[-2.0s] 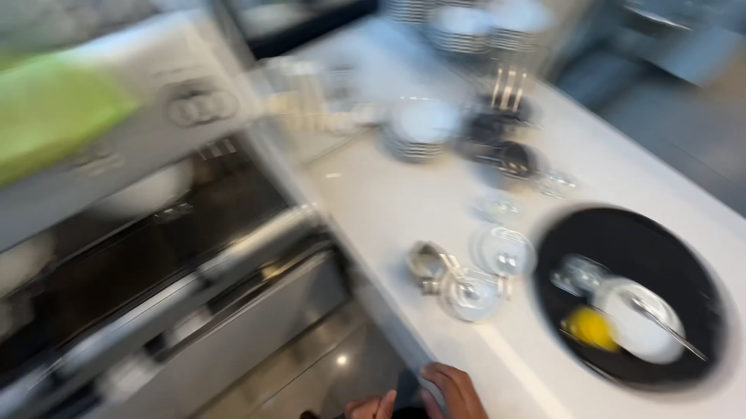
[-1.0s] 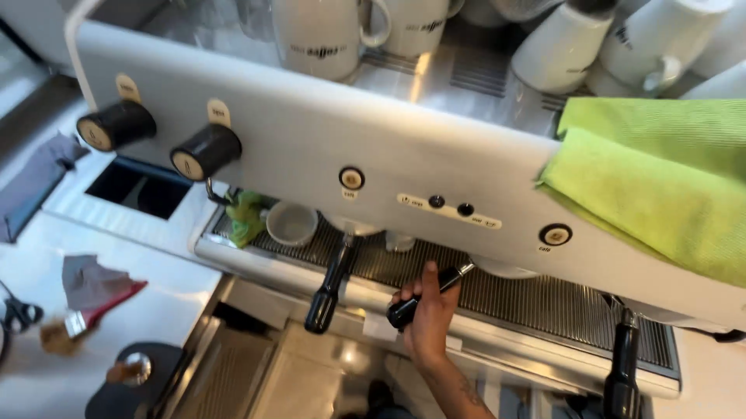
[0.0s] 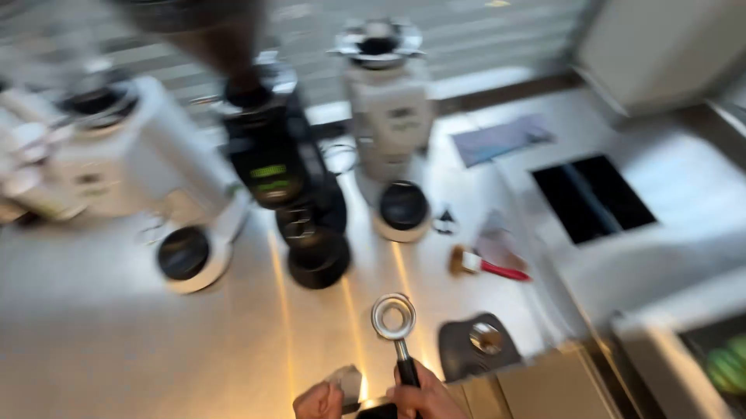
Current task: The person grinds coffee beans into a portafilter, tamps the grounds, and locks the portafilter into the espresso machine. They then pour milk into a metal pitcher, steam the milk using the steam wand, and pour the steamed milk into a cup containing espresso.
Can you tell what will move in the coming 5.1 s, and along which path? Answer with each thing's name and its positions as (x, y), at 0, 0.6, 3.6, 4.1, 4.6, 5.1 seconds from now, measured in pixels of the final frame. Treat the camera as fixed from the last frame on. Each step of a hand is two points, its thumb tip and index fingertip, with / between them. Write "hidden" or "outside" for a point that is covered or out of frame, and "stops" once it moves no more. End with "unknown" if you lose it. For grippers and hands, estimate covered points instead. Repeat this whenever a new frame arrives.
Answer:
black-handled portafilter: (399, 338) (304, 263) (299, 244) (297, 244) (296, 249) (290, 275)
metal tamper with wooden handle: (485, 339) (485, 339) (485, 339) (485, 339) (490, 336) (294, 226)
right hand: (393, 397)/(404, 387) (290, 276)/(294, 269) unknown

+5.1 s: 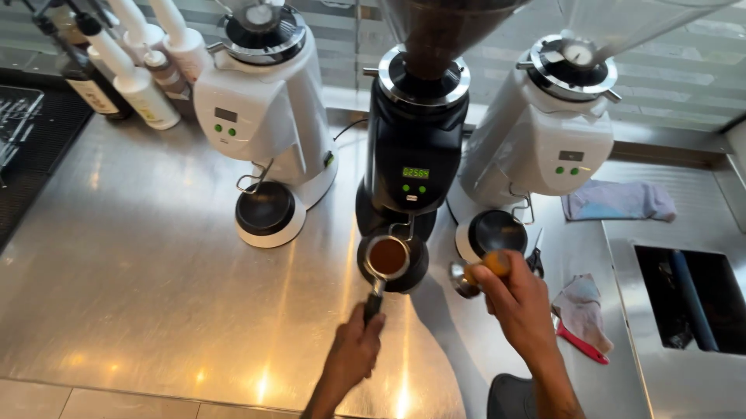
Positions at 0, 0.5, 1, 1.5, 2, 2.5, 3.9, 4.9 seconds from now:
black-handled portafilter: (381, 277) (406, 303) (408, 299) (429, 307) (530, 344) outside outside outside
metal tamper with wooden handle: (478, 272) (419, 265) (423, 268) (464, 281) (550, 400) (540, 409) stops
left hand: (382, 315)/(379, 322) (407, 334)/(402, 347) (410, 332)/(405, 345) (427, 341)/(420, 354) (503, 389)/(480, 386) outside unknown
right hand: (479, 270)/(487, 270) (423, 257)/(438, 258) (420, 269)/(436, 260) (463, 283)/(477, 273) (546, 399)/(556, 403) outside outside unknown

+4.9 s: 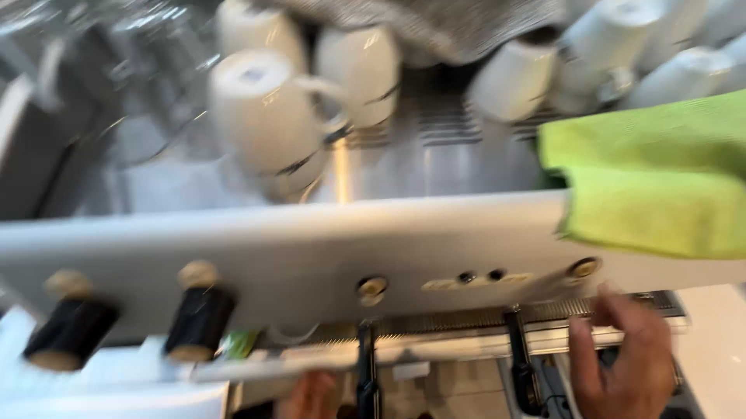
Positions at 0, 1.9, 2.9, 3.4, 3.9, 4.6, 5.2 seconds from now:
white coffee cup: (291, 334) hidden (470, 307) (470, 307) (465, 308) (455, 294) (455, 294)
right hand: (570, 316)/(601, 292) (585, 342)/(612, 300) (597, 410)/(594, 390) outside/(540, 416) outside outside outside

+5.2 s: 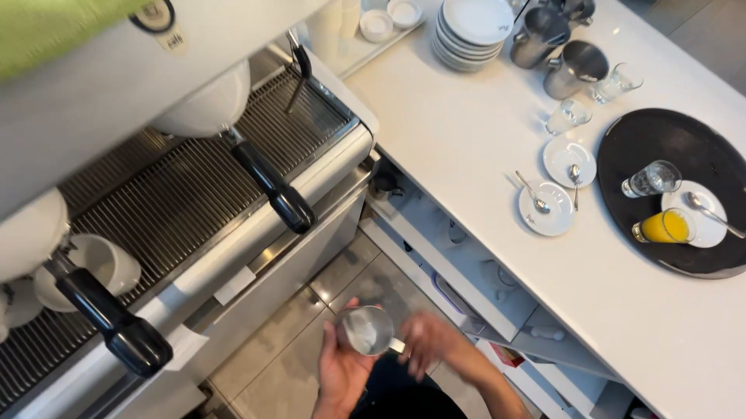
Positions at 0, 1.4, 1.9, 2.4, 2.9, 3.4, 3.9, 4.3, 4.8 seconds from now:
small metal milk pitcher: (367, 331) outside outside outside outside outside outside outside (380, 344)
white plastic milk bag: (509, 363) (390, 392) outside outside outside outside outside (449, 398) (477, 343)
left hand: (324, 321)/(355, 298) outside outside outside outside outside outside (314, 367)/(368, 379) (351, 309)/(394, 323)
right hand: (415, 321)/(409, 331) outside/(418, 400) outside outside outside outside outside outside (539, 380)/(541, 363)

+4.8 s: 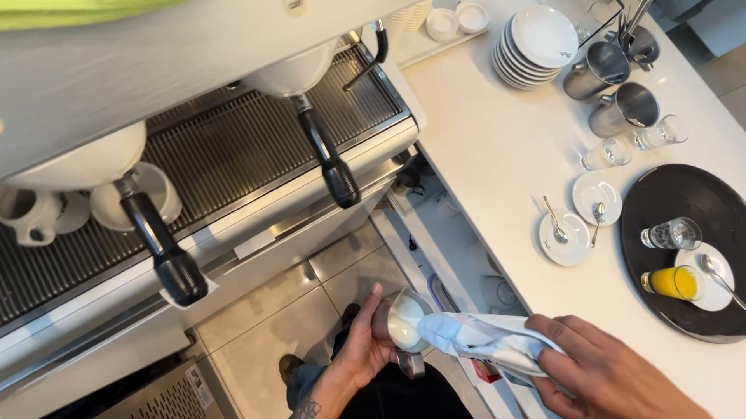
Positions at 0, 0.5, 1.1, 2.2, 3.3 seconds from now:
small metal milk pitcher: (402, 321) (384, 316) (312, 352) outside outside
white plastic milk bag: (487, 342) (451, 282) (462, 258) hidden hidden
left hand: (373, 287)/(410, 309) (355, 280)/(398, 291) (275, 337)/(333, 327) outside outside
right hand: (541, 386)/(546, 371) (455, 312)/(466, 302) (452, 263)/(456, 268) outside unknown

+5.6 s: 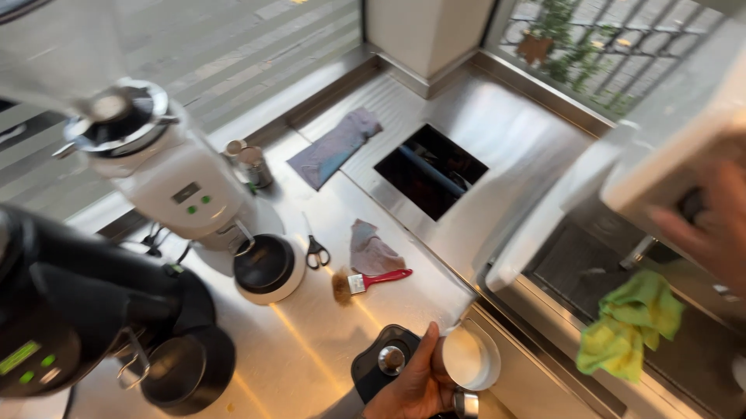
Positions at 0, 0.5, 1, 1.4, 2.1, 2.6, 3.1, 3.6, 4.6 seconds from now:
small metal milk pitcher: (467, 358) (487, 364) (502, 363) (540, 364) (550, 354) stops
small crumpled green cloth: (627, 324) (634, 318) (629, 348) stops
steam wand: (636, 255) (626, 268) (620, 299) (608, 313) stops
black steam knob: (697, 207) (717, 217) (717, 217) (717, 217) (710, 212) (709, 209) (707, 213) (717, 210) (739, 200)
left hand: (432, 325)/(473, 343) (458, 324)/(500, 356) (489, 326)/(515, 359) (528, 319)/(555, 353) (541, 309)/(566, 335) (541, 310)/(569, 333) (543, 310)/(570, 334) (545, 310)/(574, 332) (535, 310)/(563, 326)
right hand: (654, 212)/(681, 182) (626, 275)/(652, 270) (620, 288)/(617, 303) (657, 220)/(731, 231) (659, 229)/outside (668, 237)/outside (681, 239)/(730, 210) (721, 265)/(710, 217) (727, 237)/(736, 205)

